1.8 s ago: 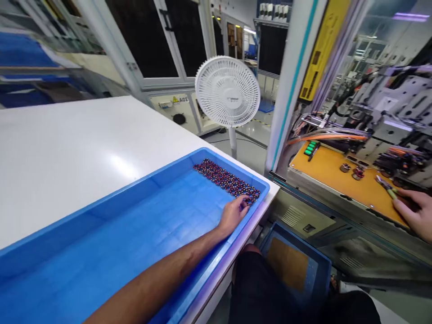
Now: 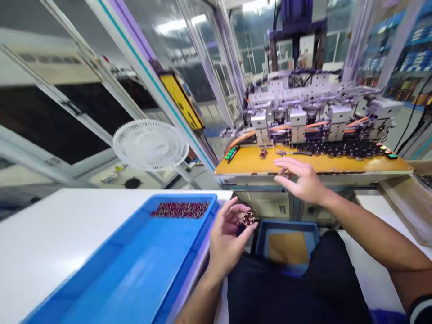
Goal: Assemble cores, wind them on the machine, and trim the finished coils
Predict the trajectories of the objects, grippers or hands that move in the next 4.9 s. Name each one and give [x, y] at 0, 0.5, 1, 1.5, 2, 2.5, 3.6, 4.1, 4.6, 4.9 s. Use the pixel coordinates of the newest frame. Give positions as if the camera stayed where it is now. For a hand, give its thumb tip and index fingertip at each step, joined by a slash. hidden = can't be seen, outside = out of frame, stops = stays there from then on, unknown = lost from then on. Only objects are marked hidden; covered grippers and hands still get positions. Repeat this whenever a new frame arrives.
copper-wound ring coil: [249, 219] [264, 248] [272, 257] [275, 259] [276, 262] [280, 267] [283, 274] stops
left hand: [255, 221]/[237, 197] [264, 255]/[243, 225] [276, 265]/[258, 234] [273, 267]/[263, 240] [275, 269]/[276, 250] [278, 273]/[279, 256] [280, 282]/[282, 260] [281, 289]/[282, 260] [274, 288]/[283, 269] [273, 286]/[284, 268]
right hand: [277, 179]/[273, 169] [287, 283]/[293, 298] [273, 255]/[281, 259] [284, 249]/[290, 259] [281, 246]/[288, 254] [291, 263]/[295, 264] [288, 261]/[290, 272] [286, 266]/[290, 278] [295, 275]/[287, 264] [289, 278]/[286, 271]

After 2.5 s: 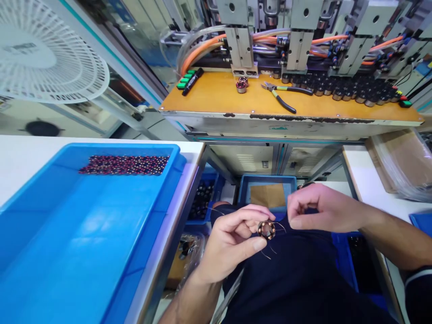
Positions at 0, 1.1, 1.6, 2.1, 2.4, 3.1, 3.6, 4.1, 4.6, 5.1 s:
copper-wound ring coil: [267, 229] [271, 237] [268, 242] [267, 246] [267, 246] [270, 231] [269, 231] [266, 264] outside [244, 277]
left hand: [266, 243]/[268, 223] [269, 253]/[271, 227] [272, 265]/[272, 231] [263, 272]/[274, 240] [262, 269]/[275, 239] [273, 251]/[272, 217] [255, 280]/[249, 257] [260, 281]/[266, 255] outside/[236, 300] [242, 313]/[234, 282]
right hand: [283, 230]/[288, 229] [280, 229]/[282, 240] [278, 237]/[283, 249] [290, 247]/[282, 239] [282, 251]/[279, 244] [285, 233]/[280, 238] [287, 227]/[282, 235] [286, 279]/[280, 285] outside [270, 283]/[254, 300]

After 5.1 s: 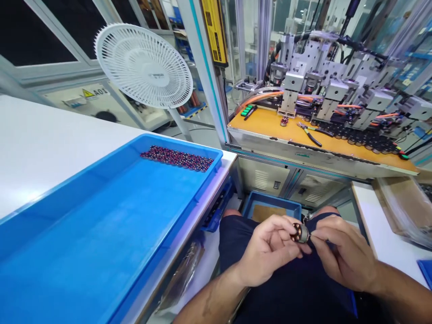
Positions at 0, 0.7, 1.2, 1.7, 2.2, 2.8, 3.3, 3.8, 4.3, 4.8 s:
copper-wound ring coil: [300, 233] [307, 202] [315, 206] [312, 206] [307, 207] [312, 204] [312, 207] [308, 203] [278, 191] [266, 193]
left hand: [299, 254]/[290, 240] [301, 221]/[294, 214] [309, 210]/[311, 211] [312, 217]/[300, 210] [307, 217]/[305, 206] [314, 211]/[317, 197] [310, 214]/[318, 203] [305, 213]/[315, 206] [277, 197]/[279, 193] [264, 200]/[267, 194]
right hand: [319, 237]/[312, 240] [325, 204]/[322, 209] [328, 203]/[329, 210] [324, 202]/[327, 210] [313, 214]/[307, 217] [314, 213]/[315, 203] [318, 203]/[317, 209] [319, 200]/[315, 208] [303, 130]/[307, 125] [306, 147]/[309, 136]

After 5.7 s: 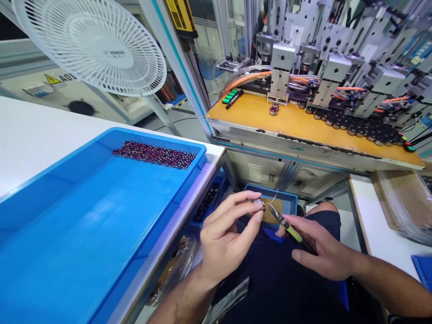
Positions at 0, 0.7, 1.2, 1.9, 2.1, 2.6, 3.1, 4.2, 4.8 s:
green and black cutting pliers: [292, 230] [291, 231] [292, 216] [314, 247] [312, 252] [305, 249] [301, 246] [316, 196] [297, 120]
copper-wound ring coil: [259, 205] [258, 206] [258, 208] [266, 217] [268, 217] [270, 219] [267, 218] [256, 217] [157, 262]
left hand: [257, 214]/[264, 210] [257, 215]/[262, 211] [257, 217]/[259, 214] [262, 222]/[269, 215] [261, 224]/[269, 215] [260, 228]/[261, 217] [259, 227]/[259, 215] [248, 215]/[244, 207] [164, 264]/[172, 242]
right hand: [294, 253]/[280, 216] [292, 251]/[276, 221] [288, 239]/[278, 215] [324, 283]/[301, 233] [323, 292]/[304, 237] [317, 288]/[293, 233] [310, 282]/[288, 235] [310, 206]/[300, 178] [295, 124]/[300, 119]

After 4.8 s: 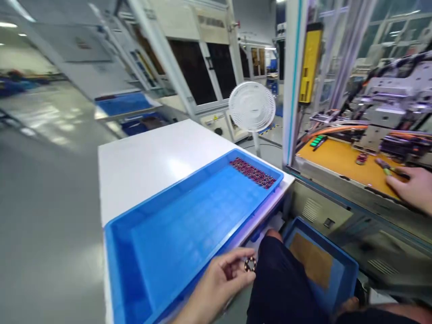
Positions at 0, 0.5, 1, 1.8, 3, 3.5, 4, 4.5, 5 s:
copper-wound ring coil: [250, 264] [255, 195] [261, 189] hidden hidden hidden hidden hidden hidden
red-wound ring coil: [362, 158] [362, 158] [362, 158] [362, 158] [350, 260] [366, 277] [376, 295] [376, 299] [375, 305]
left hand: [257, 270]/[258, 251] [262, 198]/[261, 194] [266, 195]/[267, 188] [367, 151]/[362, 147] [364, 277]/[364, 238] [380, 296]/[382, 250] [388, 315]/[390, 264] outside/[402, 299] outside/[400, 303]

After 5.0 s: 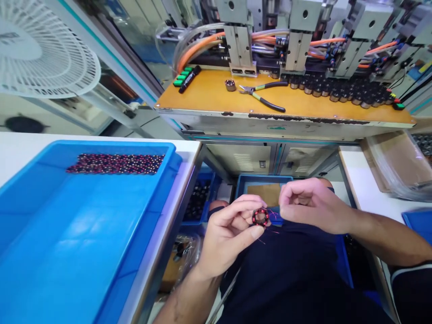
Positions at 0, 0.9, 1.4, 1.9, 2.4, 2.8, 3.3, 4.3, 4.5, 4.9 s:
red-wound ring coil: [261, 217] [271, 231] [269, 227] [269, 231] [266, 238] [265, 241] [266, 242] [276, 232] [275, 227] [292, 258]
left hand: [262, 229]/[262, 209] [271, 246]/[274, 226] [273, 238]/[272, 220] [273, 245]/[272, 221] [272, 261]/[271, 229] [262, 276]/[270, 238] [262, 275]/[271, 239] [278, 254]/[281, 231] [277, 262]/[276, 246] [273, 284]/[291, 246]
right hand: [275, 216]/[285, 218] [261, 206]/[269, 214] [275, 222]/[278, 224] [283, 225]/[282, 234] [283, 242]/[285, 252] [298, 233]/[287, 227] [282, 252]/[277, 250] [300, 247]/[295, 255] [302, 238]/[294, 245] [323, 278]/[315, 284]

